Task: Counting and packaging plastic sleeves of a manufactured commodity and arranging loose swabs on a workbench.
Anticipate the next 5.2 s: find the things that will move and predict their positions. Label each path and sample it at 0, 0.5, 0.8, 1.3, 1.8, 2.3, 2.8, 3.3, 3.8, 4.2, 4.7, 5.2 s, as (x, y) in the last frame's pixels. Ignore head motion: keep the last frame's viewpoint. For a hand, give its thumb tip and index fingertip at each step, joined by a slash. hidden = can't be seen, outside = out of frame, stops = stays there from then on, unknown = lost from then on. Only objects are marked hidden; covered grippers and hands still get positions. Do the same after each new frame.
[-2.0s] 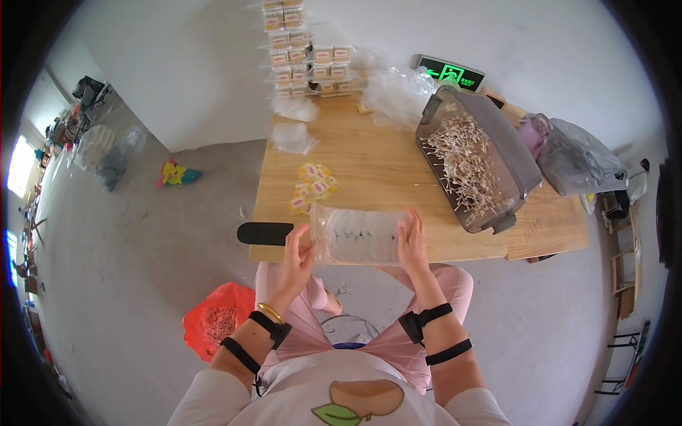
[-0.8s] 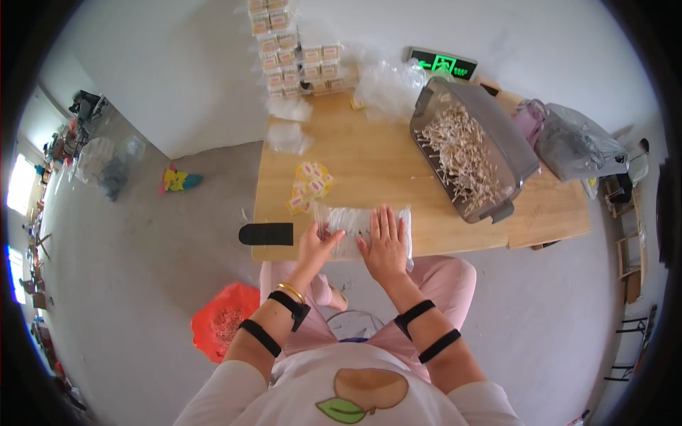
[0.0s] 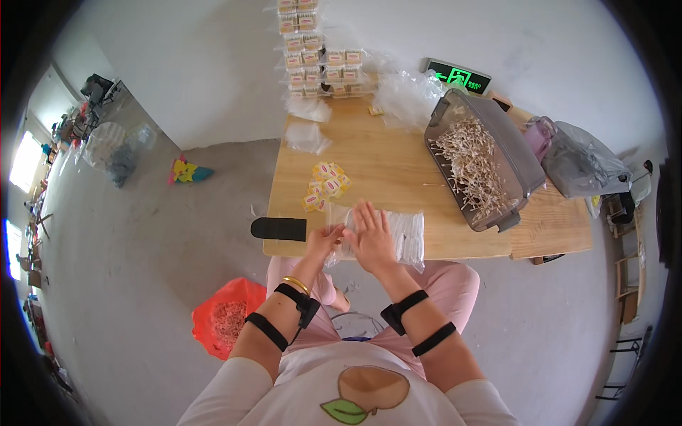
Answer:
large clear bag of swab packs: (377, 236) (372, 235) (374, 235) (378, 235) (379, 232) (385, 185) (371, 133) stops
small clear plastic sleeve: hidden hidden hidden hidden hidden hidden hidden hidden (305, 142) (300, 150) (334, 219) (335, 267)
left hand: (343, 227)/(344, 228) (337, 229)/(338, 230) (335, 231)/(338, 230) (344, 244)/(339, 253) (345, 254)/(343, 260) (378, 227)/(377, 226) (378, 164)/(377, 162) (386, 192)/(386, 197) (308, 148)/(306, 135) (298, 147)/(299, 148) (344, 219)/(332, 223) (340, 272)/(330, 267)
right hand: (345, 232)/(358, 207) (383, 232)/(405, 209) (403, 242)/(417, 228) (413, 241)/(432, 231) (411, 244)/(403, 248) (417, 235)/(418, 228) (415, 242)/(416, 227) (401, 234)/(400, 225) (397, 234)/(394, 228) (396, 234)/(395, 228) (365, 217)/(367, 209) (351, 277)/(354, 263)

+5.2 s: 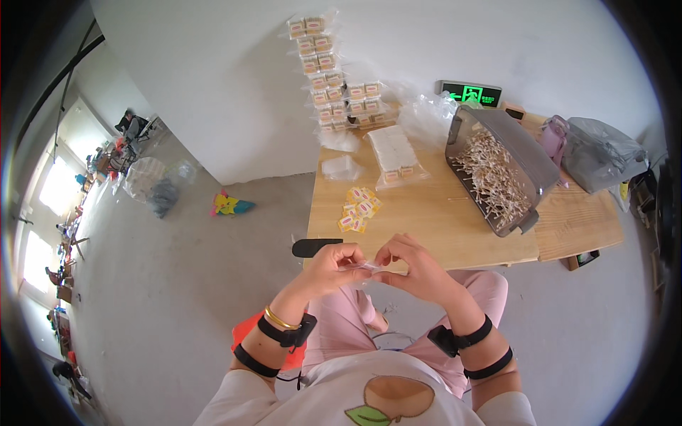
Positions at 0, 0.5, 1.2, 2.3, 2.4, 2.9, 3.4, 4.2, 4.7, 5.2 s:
small clear plastic sleeve: (364, 269) (358, 295) (346, 304) (286, 247) (288, 247) (297, 248) (303, 249) stops
left hand: (370, 274)/(361, 271) (349, 304)/(347, 274) (357, 327)/(366, 302) (293, 259)/(290, 245) (294, 259)/(292, 245) (298, 259)/(298, 243) (309, 258)/(311, 242) (335, 250)/(331, 232) (388, 259)/(386, 234) unknown
right hand: (379, 277)/(381, 263) (385, 296)/(383, 293) (375, 317)/(373, 313) (379, 290)/(374, 287) (380, 288)/(375, 284) (380, 287)/(377, 283) (385, 292)/(382, 287) (428, 269)/(429, 262) (479, 205)/(491, 191) (483, 200)/(485, 190)

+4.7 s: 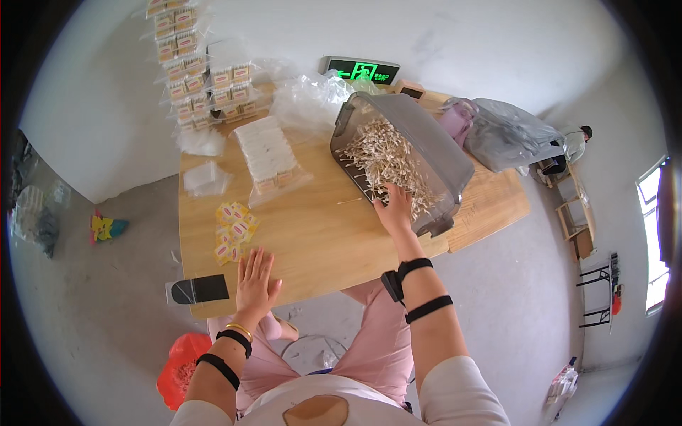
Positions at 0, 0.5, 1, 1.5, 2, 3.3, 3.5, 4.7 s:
handful of loose cotton swabs: hidden (376, 178) (322, 228) (320, 229) (330, 219) (344, 207) stops
small yellow label card: hidden hidden hidden hidden (269, 250) (267, 250) (264, 249) (241, 253)
right hand: (373, 201)/(386, 185) (376, 194)/(378, 183) (328, 252)/(322, 237) (334, 257)/(339, 240) (326, 230)/(334, 223) (340, 242)/(343, 237) (345, 248)/(348, 242) (332, 245)/(332, 243)

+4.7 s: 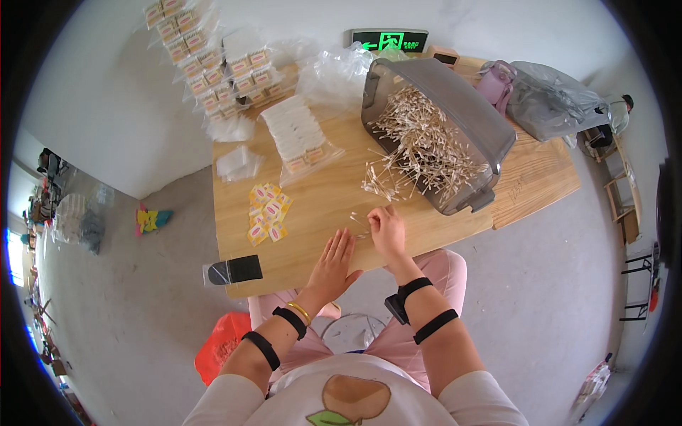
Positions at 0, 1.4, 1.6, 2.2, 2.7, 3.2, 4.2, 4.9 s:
left hand: (361, 270)/(350, 236) (352, 261)/(345, 231) (352, 261)/(344, 231) (359, 256)/(346, 226) (355, 245)/(343, 215) (349, 248)/(340, 218) (351, 248)/(347, 221) (350, 248)/(344, 221)
right hand: (371, 222)/(370, 220) (360, 222)/(361, 219) (364, 219)/(364, 212) (361, 215)/(363, 212) (388, 201)/(395, 196) (374, 184)/(380, 185) (386, 199)/(387, 193) (377, 192)/(378, 190)

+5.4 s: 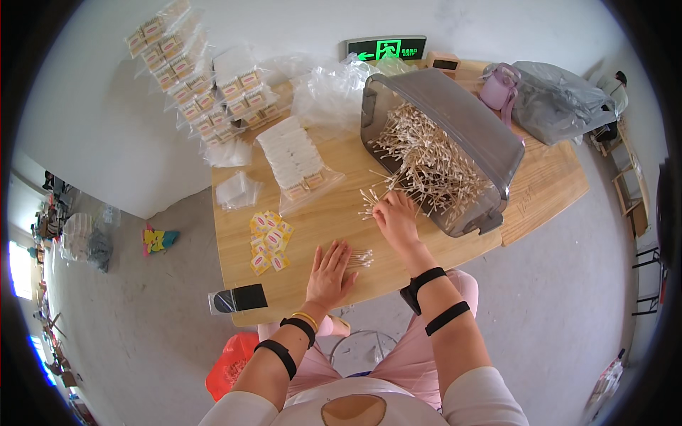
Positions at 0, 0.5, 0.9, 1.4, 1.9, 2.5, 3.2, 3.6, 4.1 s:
right hand: (377, 213)/(378, 213) (377, 217)/(379, 215) (355, 244)/(355, 241) (375, 219)/(382, 215) (383, 225)/(385, 220) (390, 228)/(392, 217) (371, 237)/(366, 234) (384, 239)/(380, 231) (384, 240)/(380, 232)

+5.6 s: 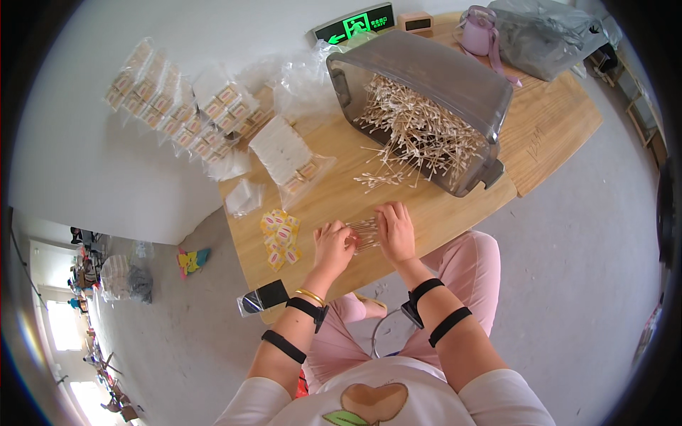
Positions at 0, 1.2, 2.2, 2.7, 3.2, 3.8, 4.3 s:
left hand: (353, 244)/(354, 240) (354, 232)/(359, 215) unknown
right hand: (381, 215)/(379, 211) (383, 215)/(383, 207) (369, 256)/(371, 218) (369, 255)/(372, 216) (378, 248)/(379, 208) (371, 250)/(367, 216) (380, 265)/(369, 254)

